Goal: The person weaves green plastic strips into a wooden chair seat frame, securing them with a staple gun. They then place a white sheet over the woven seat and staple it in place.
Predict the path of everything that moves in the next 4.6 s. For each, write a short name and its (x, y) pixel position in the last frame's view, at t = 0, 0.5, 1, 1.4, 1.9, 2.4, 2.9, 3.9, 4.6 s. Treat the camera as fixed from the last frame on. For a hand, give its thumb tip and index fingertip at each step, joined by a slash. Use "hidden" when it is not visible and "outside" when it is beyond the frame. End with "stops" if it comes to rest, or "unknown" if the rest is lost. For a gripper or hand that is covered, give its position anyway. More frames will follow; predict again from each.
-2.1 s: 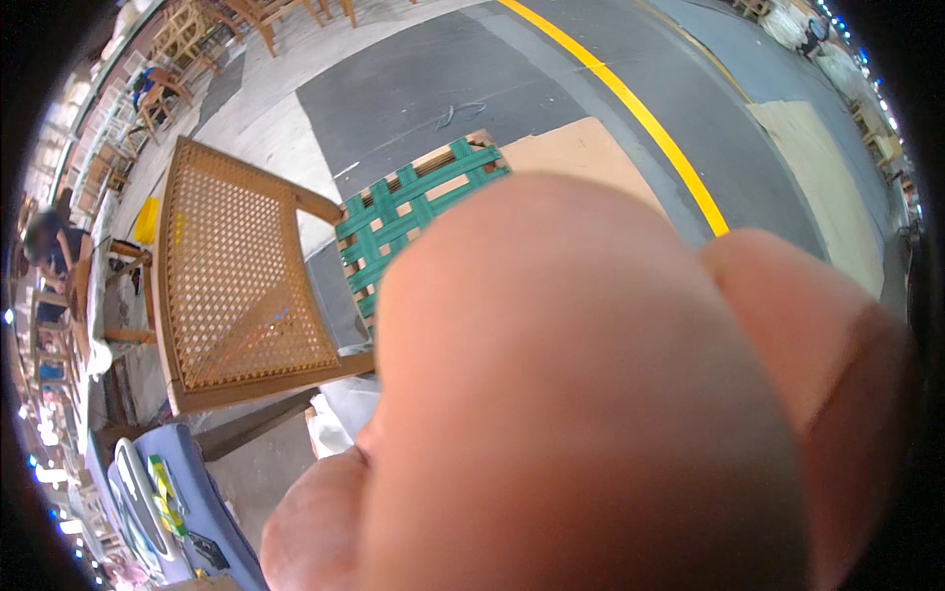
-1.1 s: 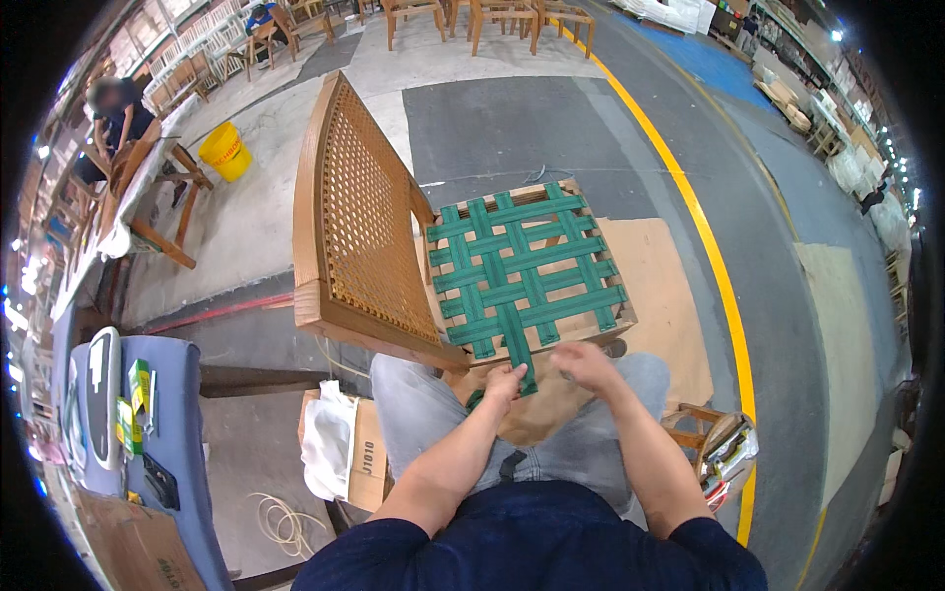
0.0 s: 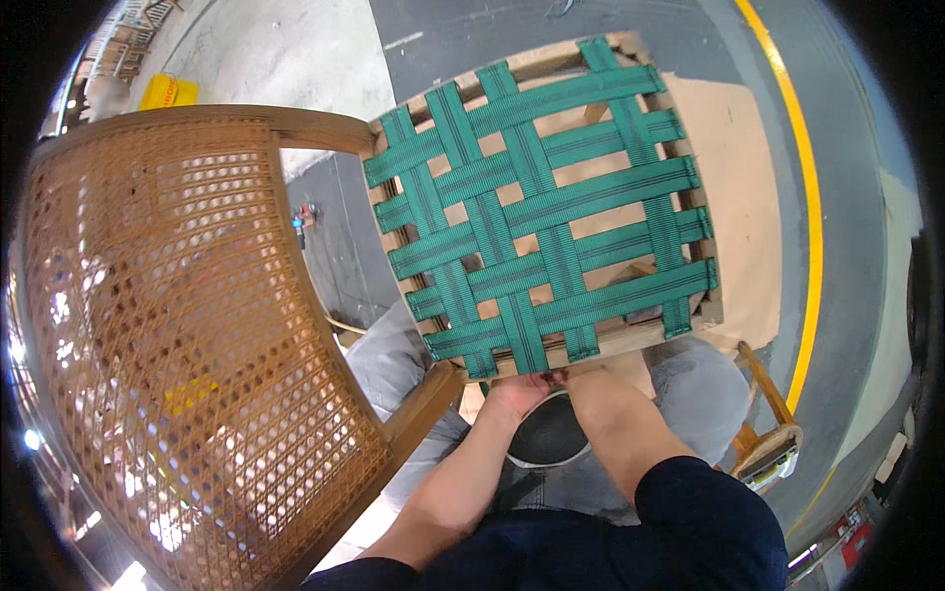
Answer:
grey pneumatic staple gun: (772, 468) (772, 468) (772, 468) (772, 468) (765, 454) (750, 469) (593, 402) (562, 405) (631, 444)
green webbing strip: (532, 363) (521, 398) (512, 349) (504, 324) (519, 319) (548, 321) (563, 317) (558, 310) (556, 378)
left hand: (519, 335)/(546, 336) (511, 314)/(530, 308) (514, 295)/(530, 294) (531, 278)/(545, 280) (512, 274)/(526, 275) (528, 278)/(542, 280) (540, 287)/(554, 292) (549, 301)/(561, 312) (559, 382)/(568, 379)
right hand: (541, 347)/(551, 346) (542, 341)/(553, 341) (558, 367)/(571, 361) (774, 470)/(778, 470) (769, 457)/(774, 457) (749, 462)/(753, 452) (559, 392)/(567, 384) (538, 395)/(546, 393) (620, 410)/(626, 400)

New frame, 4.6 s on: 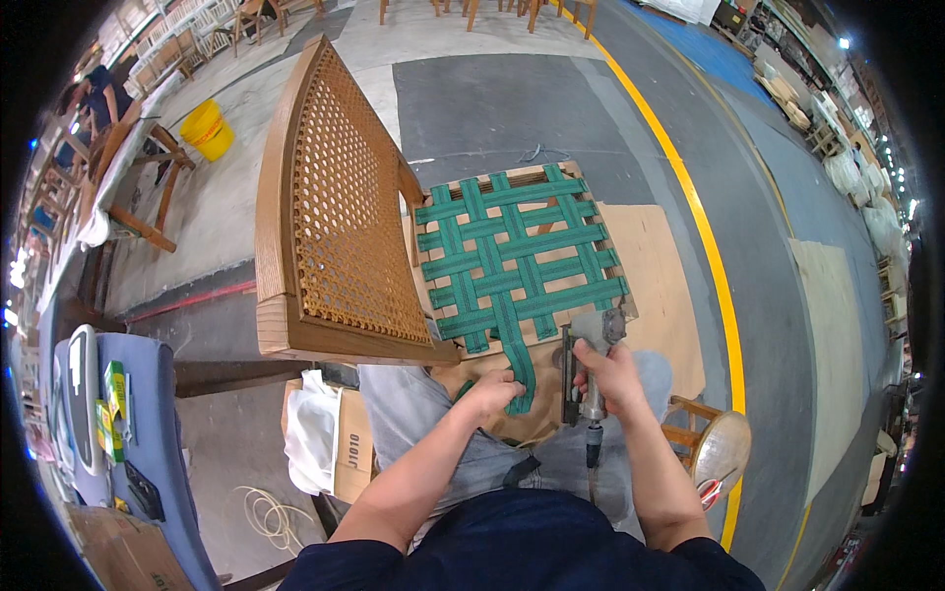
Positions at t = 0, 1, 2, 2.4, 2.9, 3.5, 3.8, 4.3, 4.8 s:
grey pneumatic staple gun: (591, 363) (546, 362) (710, 381) (728, 448) stops
red and white handled scissors: (713, 488) (713, 488) hidden hidden (706, 485) (746, 471) (621, 363) (538, 345) (736, 403)
green webbing strip: (521, 378) (506, 327) (493, 352) (480, 355) (474, 360) (493, 366) (483, 357) (479, 365) (510, 355)
left hand: (524, 379)/(530, 381) (497, 308)/(512, 316) (497, 332)/(500, 328) (487, 345)/(487, 330) (478, 348)/(480, 343) (489, 347)/(498, 340) (481, 332)/(490, 327) (476, 342)/(486, 332) (498, 362)/(503, 353)
right hand: (576, 342)/(578, 347) (526, 348)/(532, 353) (702, 358)/(697, 363) (742, 430)/(731, 431) (720, 454)/(721, 462) (735, 458)/(743, 450) (613, 378)/(620, 343) (538, 351)/(529, 337) (708, 391)/(728, 391)

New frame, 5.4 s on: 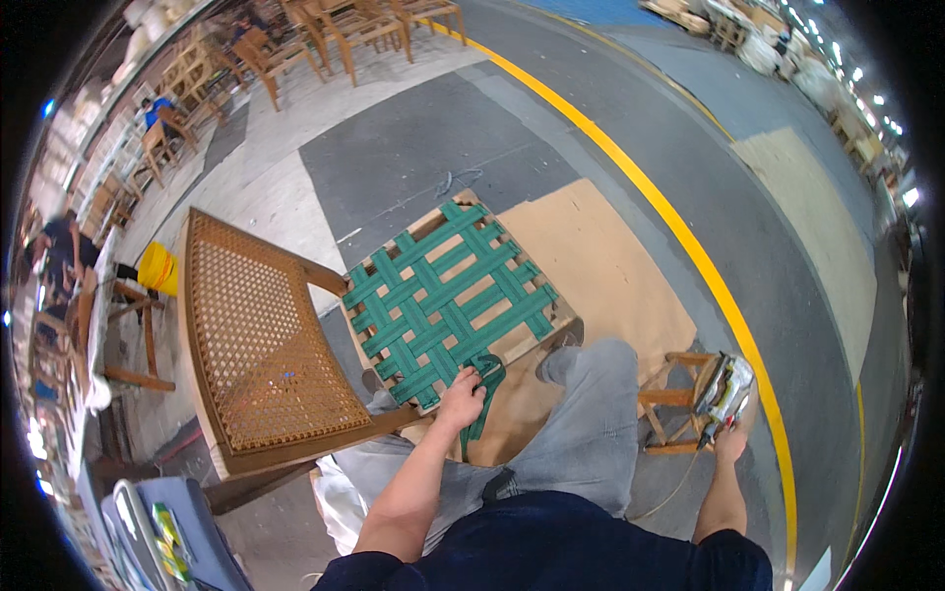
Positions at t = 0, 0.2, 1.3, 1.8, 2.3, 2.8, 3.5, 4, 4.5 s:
green webbing strip: (486, 377) (486, 386) (510, 379) (503, 374) (494, 354) (484, 313) (471, 294) (466, 281) (461, 273)
left hand: (482, 387)/(478, 377) (482, 401)/(478, 390) (491, 374)/(494, 369) (487, 356)/(485, 345) (486, 358)/(489, 349) (454, 295)/(464, 293) (451, 291)/(462, 282) (456, 275)/(448, 260) (453, 263)/(457, 268)
right hand: (724, 422)/(734, 417) (740, 417)/(752, 411) (502, 366)/(497, 374) (512, 338)/(511, 338) (483, 332)/(486, 336) (483, 298)/(486, 293) (465, 278)/(471, 284) (466, 266)/(472, 274) (464, 264)/(463, 256)

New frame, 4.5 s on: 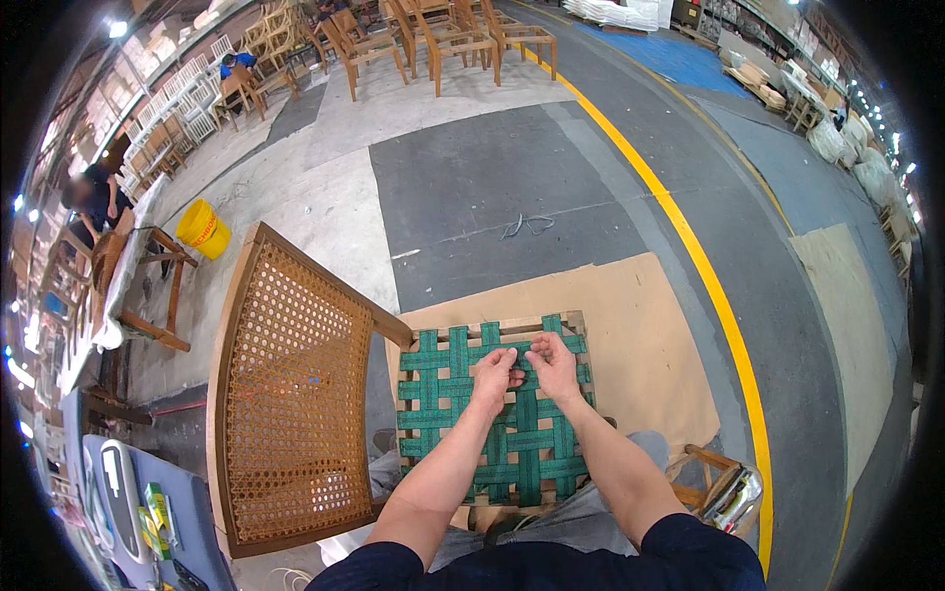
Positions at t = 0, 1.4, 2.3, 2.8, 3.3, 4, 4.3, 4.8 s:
grey pneumatic staple gun: (734, 501) (734, 501) (734, 501) (740, 494) (619, 350) (536, 326) (531, 325) (520, 327)
green webbing strip: (524, 359) (526, 338) (532, 334) (527, 324) (528, 324) (526, 323) (522, 323) (516, 326)
left hand: (519, 346)/(520, 351) (529, 353)/(522, 328) (523, 345)/(519, 318) (525, 343)/(519, 315) (535, 344)/(526, 316) (537, 345)/(529, 317) (533, 344)/(527, 322) (526, 343)/(524, 327)
right hand: (530, 351)/(531, 342) (527, 322)/(530, 321) (758, 509)/(758, 513) (741, 496)/(757, 487) (626, 338)/(633, 341) (537, 314)/(542, 321) (533, 314)/(539, 322) (524, 317)/(532, 328)

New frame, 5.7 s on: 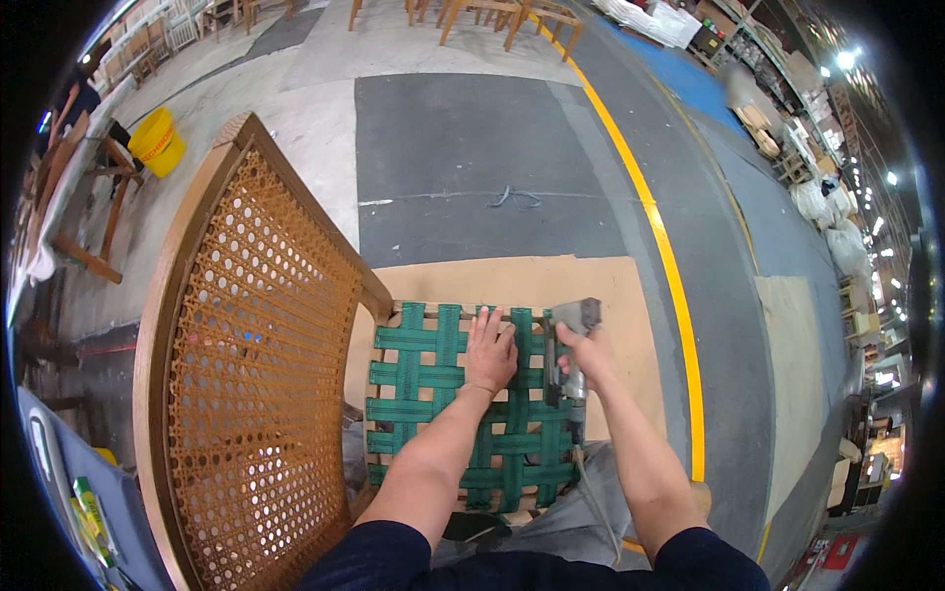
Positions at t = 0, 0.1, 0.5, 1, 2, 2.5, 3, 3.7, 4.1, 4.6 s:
grey pneumatic staple gun: (570, 347) (618, 366) (701, 510) (688, 489) (687, 515) stops
green webbing strip: (521, 325) (521, 325) (521, 325) (467, 465) (502, 453) (494, 455) (503, 472) (502, 482) (498, 509) (493, 496)
left hand: (513, 340)/(514, 323) (514, 338)/(515, 324) (491, 336)/(490, 321) (459, 464)/(457, 480) (492, 450)/(492, 451) (507, 471)/(492, 450) (513, 518)/(502, 509) (491, 464)/(508, 469) (467, 456)/(486, 452) (471, 442)/(486, 440)
right hand: (561, 325)/(565, 329) (613, 341)/(614, 344) (714, 484)/(707, 488) (702, 471)/(696, 470) (686, 467)/(690, 455) (584, 490)/(583, 472) (484, 468)/(492, 468) (482, 467)/(494, 461) (500, 478)/(510, 473) (485, 482)/(495, 478)

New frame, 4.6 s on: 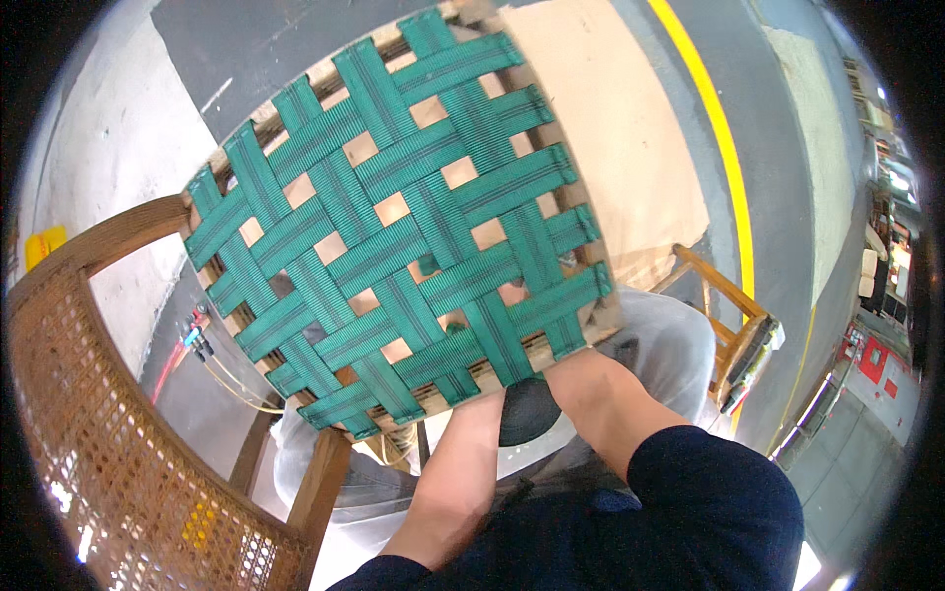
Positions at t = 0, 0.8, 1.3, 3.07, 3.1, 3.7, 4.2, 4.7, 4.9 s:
grey pneumatic staple gun: (756, 358) (751, 349) (780, 384) (585, 413) (596, 412) (616, 412) (578, 388) (568, 391) (566, 393)
green webbing strip: (512, 371) (464, 328) (498, 315) (525, 295) (524, 294) (518, 374) (497, 319) stops
left hand: (454, 313)/(473, 303) (462, 269)/(475, 276) (472, 263)/(472, 264) (496, 279)/(510, 275) (505, 288)/(519, 285) (513, 369)/(518, 366) (482, 296)/(506, 309) stops
right hand: (500, 343)/(511, 329) (752, 341)/(757, 341) (778, 363)/(782, 351) (553, 407)/(560, 398) (567, 406)/(573, 398) (591, 412)/(594, 395) (546, 387)/(553, 374) (538, 387)/(546, 370) (532, 393)/(539, 376)

